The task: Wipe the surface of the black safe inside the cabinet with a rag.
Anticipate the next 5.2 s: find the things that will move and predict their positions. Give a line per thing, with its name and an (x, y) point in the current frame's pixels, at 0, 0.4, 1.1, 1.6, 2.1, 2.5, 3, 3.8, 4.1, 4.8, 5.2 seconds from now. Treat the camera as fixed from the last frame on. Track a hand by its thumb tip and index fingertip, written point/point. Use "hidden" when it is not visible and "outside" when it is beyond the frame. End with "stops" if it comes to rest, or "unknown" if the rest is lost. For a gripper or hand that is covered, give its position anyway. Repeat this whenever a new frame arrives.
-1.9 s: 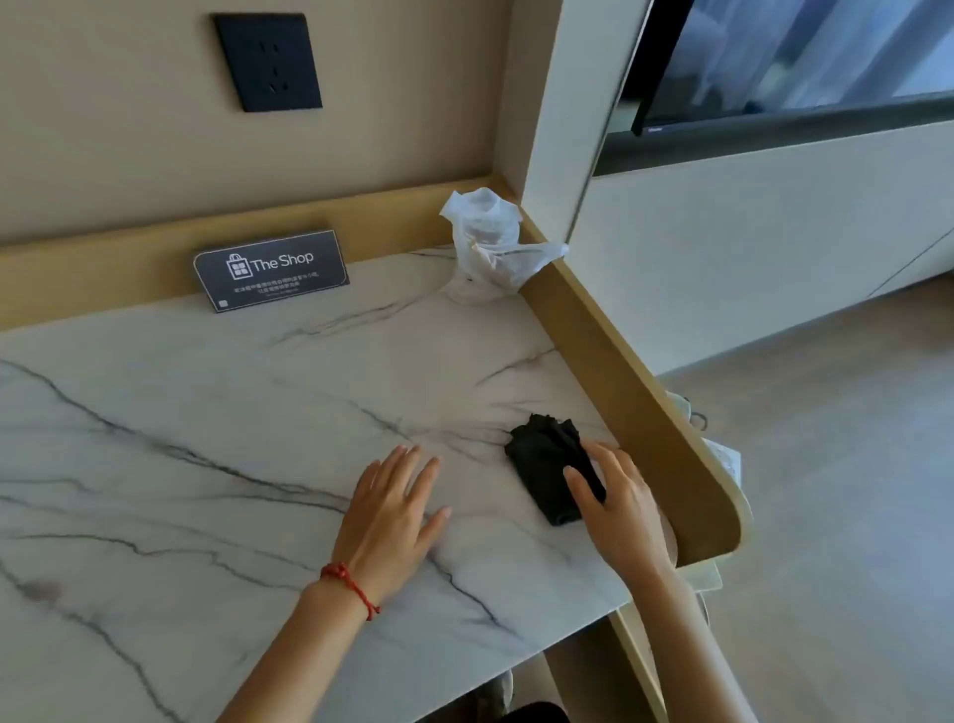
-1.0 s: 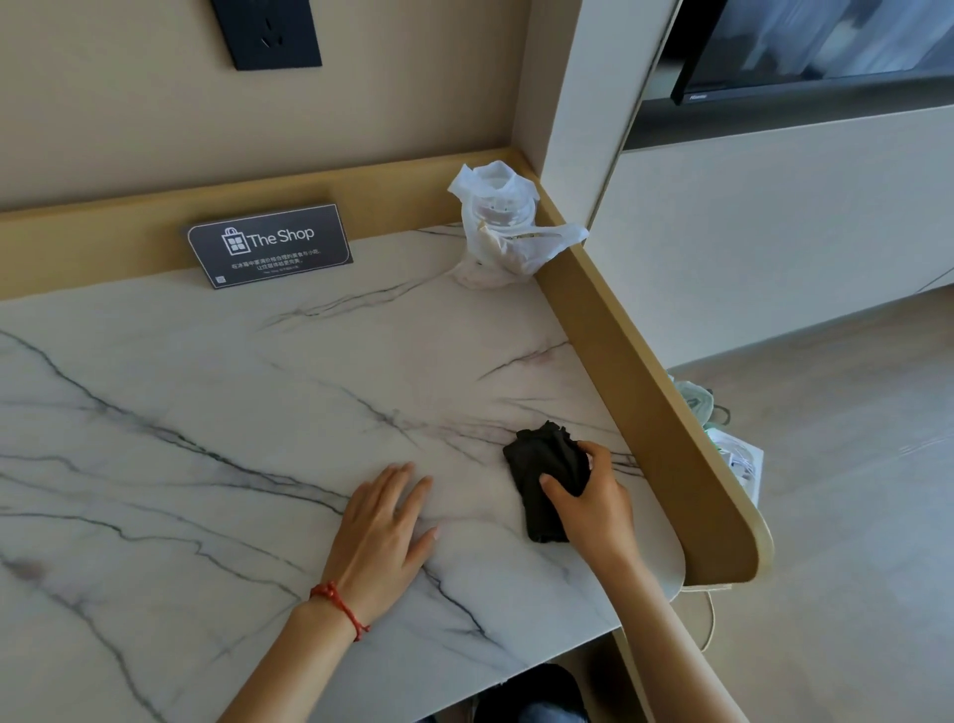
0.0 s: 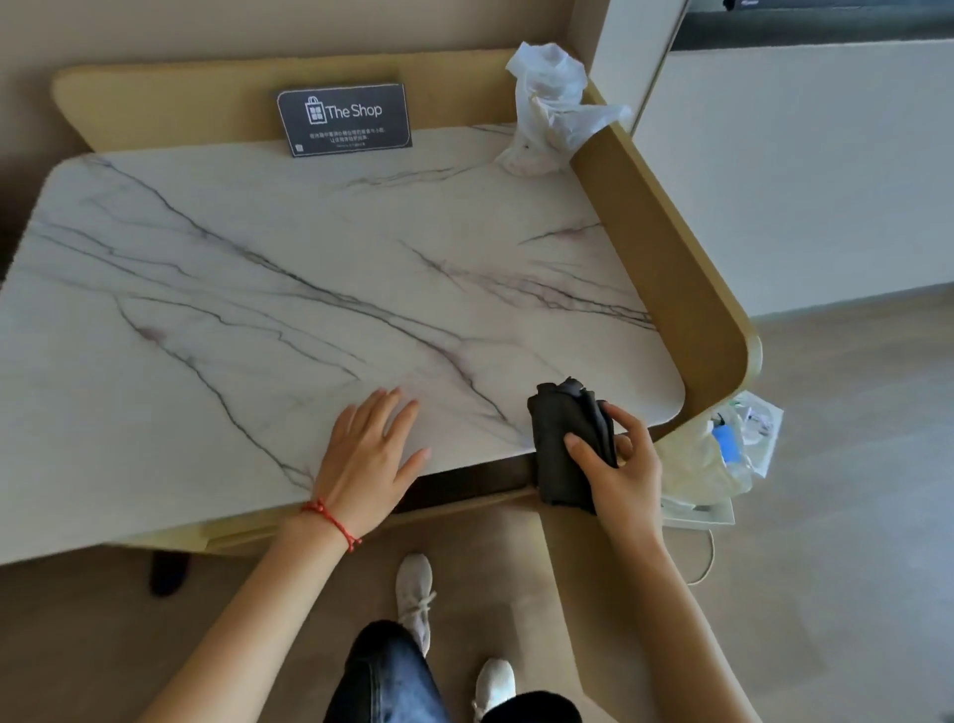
dark gray folded rag: (571, 444) (607, 528) (531, 547) (502, 520) (482, 496) (467, 490) (456, 485) (469, 484) (429, 481) (495, 475) (526, 468)
left hand: (424, 445)/(405, 419) (428, 545)/(405, 506) (419, 560)/(411, 524) (424, 534)/(420, 505) (412, 513)/(408, 491) (392, 509)/(382, 490) (374, 501)/(364, 489) (375, 502)/(363, 493) (383, 504)/(372, 493) (411, 494)/(407, 481) (414, 490)/(412, 478)
right hand: (568, 435)/(596, 403) (601, 523)/(631, 483) (526, 549)/(553, 519) (501, 522)/(517, 499) (480, 497)/(497, 487) (463, 486)/(482, 490) (446, 483)/(469, 478) (467, 479)/(486, 484) (424, 483)/(443, 478) (488, 473)/(511, 470) (520, 466)/(544, 461)

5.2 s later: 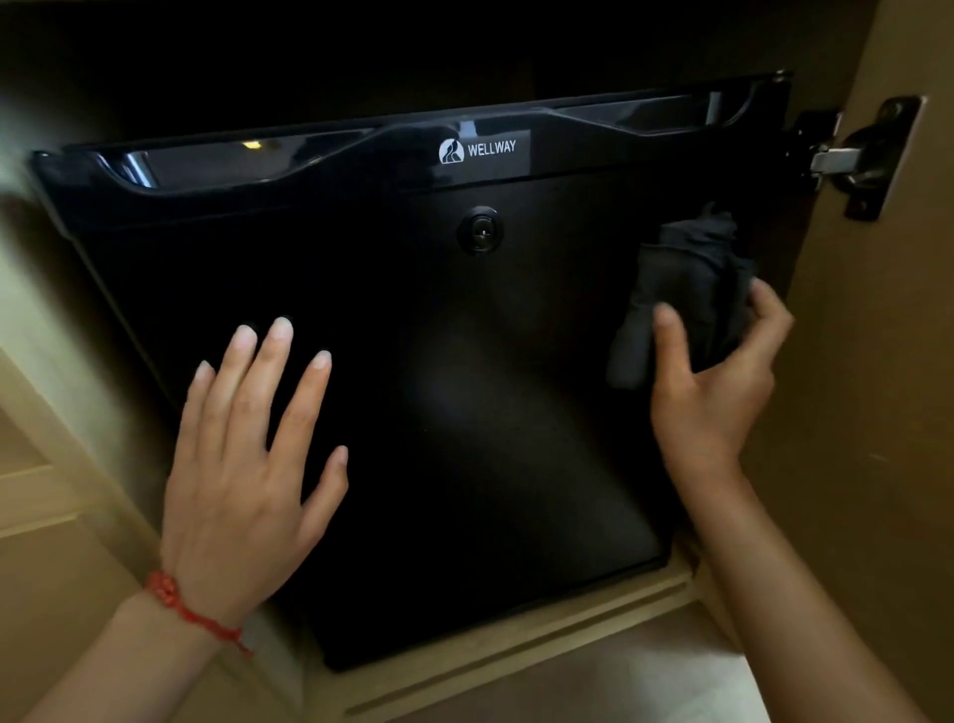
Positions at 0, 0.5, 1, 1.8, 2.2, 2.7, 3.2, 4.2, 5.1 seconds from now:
dark gray folded rag: (686, 298) (479, 381) (639, 390) (532, 438) (357, 450) (444, 465) (336, 477) (538, 472) (625, 512)
left hand: (336, 428)/(314, 343) (316, 474)/(290, 390) (312, 489)/(290, 411) (225, 545)/(198, 469) (209, 551)/(170, 478) (156, 574)/(102, 498) (229, 596)/(186, 517) (331, 546)/(308, 472) (410, 545)/(398, 467)
right hand: (664, 307)/(733, 279) (467, 399)/(522, 354) (618, 394)/(683, 384) (509, 445)/(573, 431) (335, 471)/(396, 428) (419, 480)/(484, 456) (328, 494)/(369, 449) (522, 491)/(570, 458) (610, 514)/(658, 498)

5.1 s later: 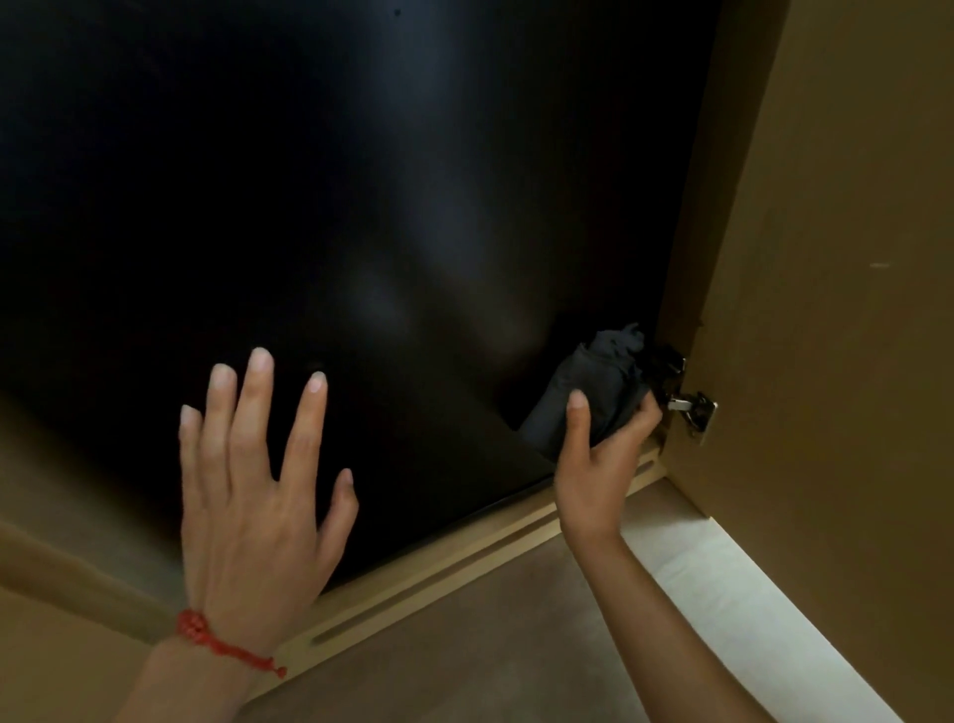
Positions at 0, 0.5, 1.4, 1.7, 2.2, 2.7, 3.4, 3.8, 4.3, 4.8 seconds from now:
dark gray folded rag: (590, 391) (603, 290) (410, 383) (459, 454) (382, 437) (326, 486) (494, 573) (609, 639) outside hidden
left hand: (339, 457)/(304, 365) (343, 461)/(307, 366) (259, 506)/(215, 419) (218, 538)/(172, 451) (139, 558)/(64, 472) (94, 598)/outside (330, 667)/(303, 569) (444, 699)/(417, 608) outside/(464, 606) unknown
right hand: (573, 395)/(625, 371) (582, 294)/(649, 261) (383, 404)/(434, 373) (427, 464)/(476, 447) (344, 456)/(395, 429) (283, 523)/(320, 474) (464, 565)/(499, 534) (587, 625)/(622, 592) (822, 712)/(899, 614) unknown

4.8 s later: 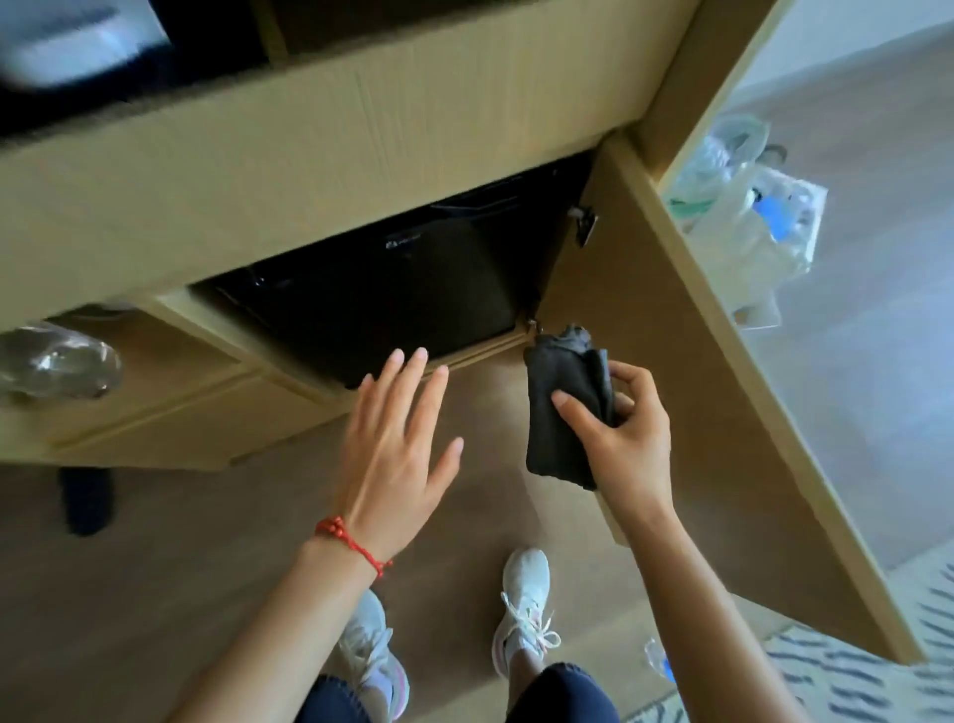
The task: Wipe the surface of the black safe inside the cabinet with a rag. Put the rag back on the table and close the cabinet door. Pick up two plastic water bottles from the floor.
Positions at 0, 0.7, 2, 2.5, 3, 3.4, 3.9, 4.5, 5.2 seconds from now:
dark gray folded rag: (566, 405) outside outside outside outside outside outside hidden hidden
left hand: (452, 432)/(436, 372) outside outside outside outside outside unknown

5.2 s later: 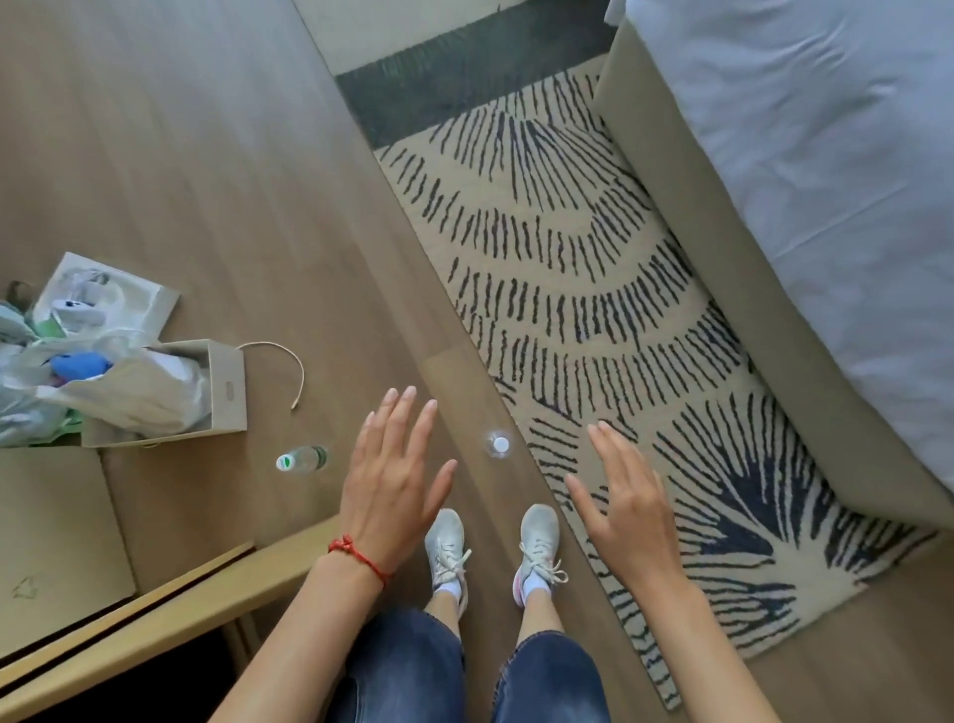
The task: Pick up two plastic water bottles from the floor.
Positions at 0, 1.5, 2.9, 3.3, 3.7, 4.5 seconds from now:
plastic water bottle with blue label: (496, 444) (496, 433) (482, 163) (397, 80) (321, 77) (148, 253)
left hand: (449, 455)/(428, 411) (473, 454)/(456, 437) (395, 219)/(370, 213) (310, 159)/(278, 166) (264, 159)/(230, 180) (165, 379)/(153, 413)
right hand: (568, 478)/(590, 427) (492, 441)/(503, 414) (476, 140)/(482, 117) (377, 46)/(371, 35) (287, 49)/(274, 49) (105, 249)/(90, 253)

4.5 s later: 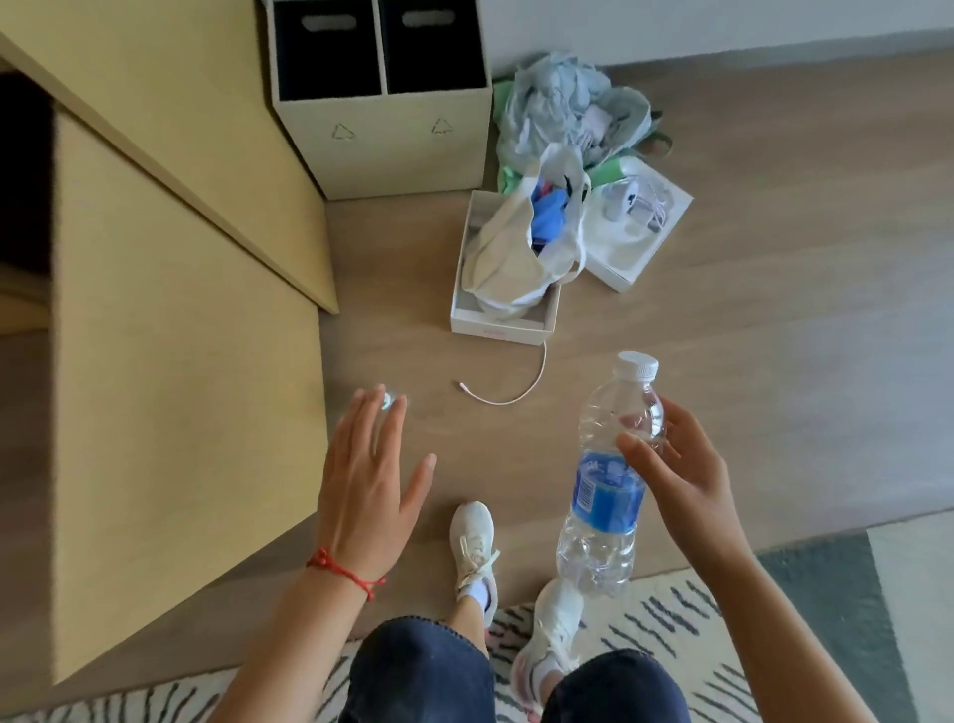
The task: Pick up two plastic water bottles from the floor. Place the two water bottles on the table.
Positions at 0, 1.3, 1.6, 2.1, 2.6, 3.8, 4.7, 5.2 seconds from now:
plastic water bottle with blue label: (611, 477) (476, 395) (480, 394) (474, 379) (488, 367) (434, 684) outside outside
plastic water bottle with green label: (389, 402) (389, 402) (386, 396) (400, 388) (428, 411) outside outside outside
left hand: (428, 447)/(399, 401) (408, 412)/(366, 398) (401, 396)/(369, 388) (396, 373)/(387, 371) (420, 379)/(404, 375) outside outside outside
right hand: (622, 444)/(629, 398) (467, 382)/(468, 358) (472, 382)/(471, 361) (466, 365)/(465, 344) (474, 337)/(471, 318) (351, 663)/(326, 606) outside outside

